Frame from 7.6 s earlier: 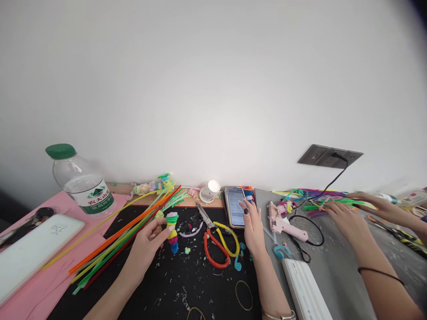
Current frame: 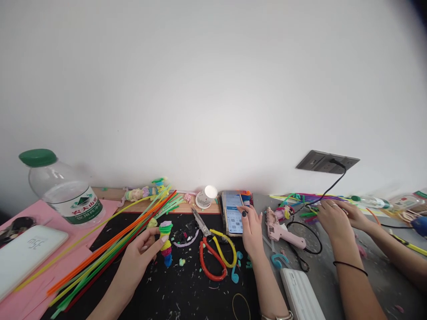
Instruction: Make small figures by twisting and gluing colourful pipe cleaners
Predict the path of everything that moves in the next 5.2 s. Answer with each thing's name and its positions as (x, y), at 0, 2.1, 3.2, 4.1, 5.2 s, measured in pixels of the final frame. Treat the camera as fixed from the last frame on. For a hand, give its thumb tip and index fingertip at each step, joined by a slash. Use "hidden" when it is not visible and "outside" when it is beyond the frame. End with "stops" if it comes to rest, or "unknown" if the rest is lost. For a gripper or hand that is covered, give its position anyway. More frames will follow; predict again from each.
multicoloured pipe cleaner figure: (166, 244) hidden (167, 253) (165, 240) (182, 250)
right hand: (246, 214)/(240, 213) (248, 228)/(242, 220) (226, 238)/(227, 225) (235, 236)/(231, 241) (188, 261)/(185, 261)

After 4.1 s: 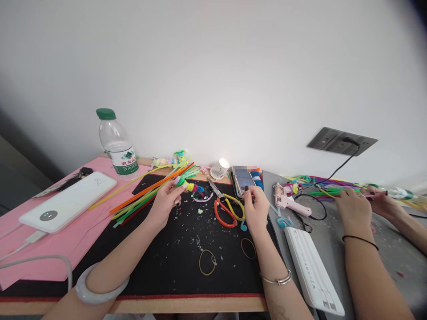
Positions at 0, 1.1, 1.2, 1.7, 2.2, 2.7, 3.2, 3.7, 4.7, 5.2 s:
multicoloured pipe cleaner figure: (190, 187) (203, 195) (203, 195) (195, 188) (186, 183) stops
left hand: (188, 185)/(184, 186) (197, 191)/(199, 194) (197, 191)/(198, 194) (189, 186)/(187, 189) (182, 180)/(182, 181) stops
right hand: (246, 191)/(242, 196) (207, 203)/(205, 203) (208, 202)/(205, 202) (225, 192)/(225, 203) (226, 194)/(230, 205) (220, 199)/(227, 208) (218, 200)/(226, 211) (217, 206)/(214, 207) (210, 205)/(208, 206) (217, 203)/(209, 197)

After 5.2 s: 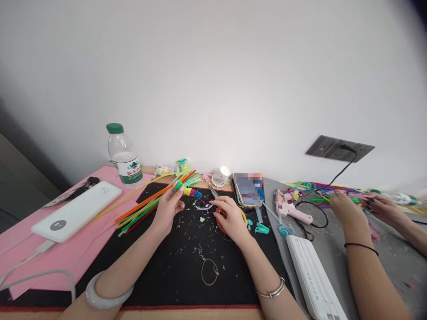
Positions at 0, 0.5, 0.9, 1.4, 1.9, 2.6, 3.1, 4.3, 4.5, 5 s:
multicoloured pipe cleaner figure: (188, 191) (191, 192) (192, 192) (195, 200) (196, 201) (195, 200) (197, 200) stops
pink hot glue gun: (288, 208) (288, 208) (288, 208) (288, 208) (286, 205) (273, 194) (228, 206) stops
left hand: (186, 189)/(184, 188) (187, 189)/(187, 189) (189, 190)/(188, 190) (194, 194)/(192, 196) (195, 196)/(193, 198) (194, 196)/(192, 198) (195, 198)/(190, 197) (197, 206)/(195, 198) (199, 207)/(196, 199) (198, 203)/(196, 199)
right hand: (218, 211)/(211, 205) (225, 205)/(221, 213) (232, 201)/(228, 201) (265, 198)/(266, 187) (287, 202)/(289, 202) (269, 198)/(270, 195) (227, 213)/(224, 208) (225, 211)/(221, 205) stops

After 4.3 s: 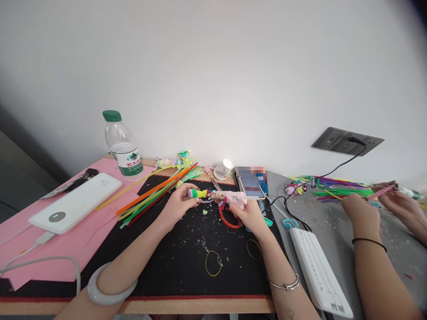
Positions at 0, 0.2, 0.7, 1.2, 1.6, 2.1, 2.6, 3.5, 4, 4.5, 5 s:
left hand: (201, 198)/(198, 190) (203, 199)/(199, 191) (202, 195)/(199, 192) (202, 199)/(199, 192) (201, 199)/(200, 193) (202, 198)/(201, 195) (201, 200)/(200, 197) (199, 201)/(199, 202) (199, 202)/(198, 205) (198, 202)/(198, 207) (197, 197)/(191, 193)
right hand: (229, 204)/(225, 198) (229, 204)/(225, 198) (230, 203)/(224, 197) (231, 203)/(226, 200) (231, 203)/(227, 200) (231, 203)/(227, 201) (231, 204)/(227, 202) (231, 203)/(227, 201) (231, 203)/(231, 205) (232, 204)/(231, 205) (235, 205)/(237, 210)

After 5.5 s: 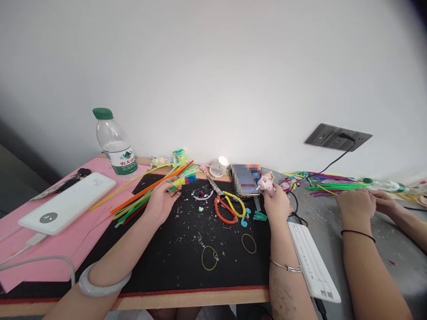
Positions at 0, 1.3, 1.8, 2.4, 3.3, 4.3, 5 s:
multicoloured pipe cleaner figure: (182, 182) (192, 188) (195, 184) (203, 187) (202, 193) (200, 196) (200, 203)
short lilac pipe cleaner piece: (204, 198) (206, 189) (209, 186) (210, 187) (206, 192) (204, 195) (205, 205)
left hand: (175, 183)/(176, 178) (187, 185)/(188, 185) (188, 184)/(187, 184) (199, 196)/(196, 193) (200, 195)/(199, 193) (201, 192)/(202, 198) (199, 199)/(199, 202)
right hand: (267, 191)/(271, 184) (218, 193)/(212, 191) (216, 194)/(216, 192) (215, 193)/(215, 196) (212, 196)/(212, 201) (210, 200)/(210, 204) (207, 207)/(212, 211)

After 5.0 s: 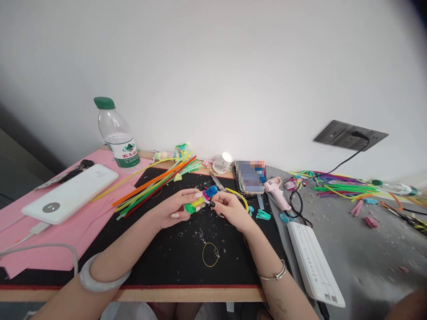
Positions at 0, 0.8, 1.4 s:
multicoloured pipe cleaner figure: (202, 199) (210, 216) (205, 199)
short lilac pipe cleaner piece: (207, 201) (212, 210) hidden
left hand: (202, 195)/(201, 198) (213, 215)/(203, 219) (207, 197)/(201, 204)

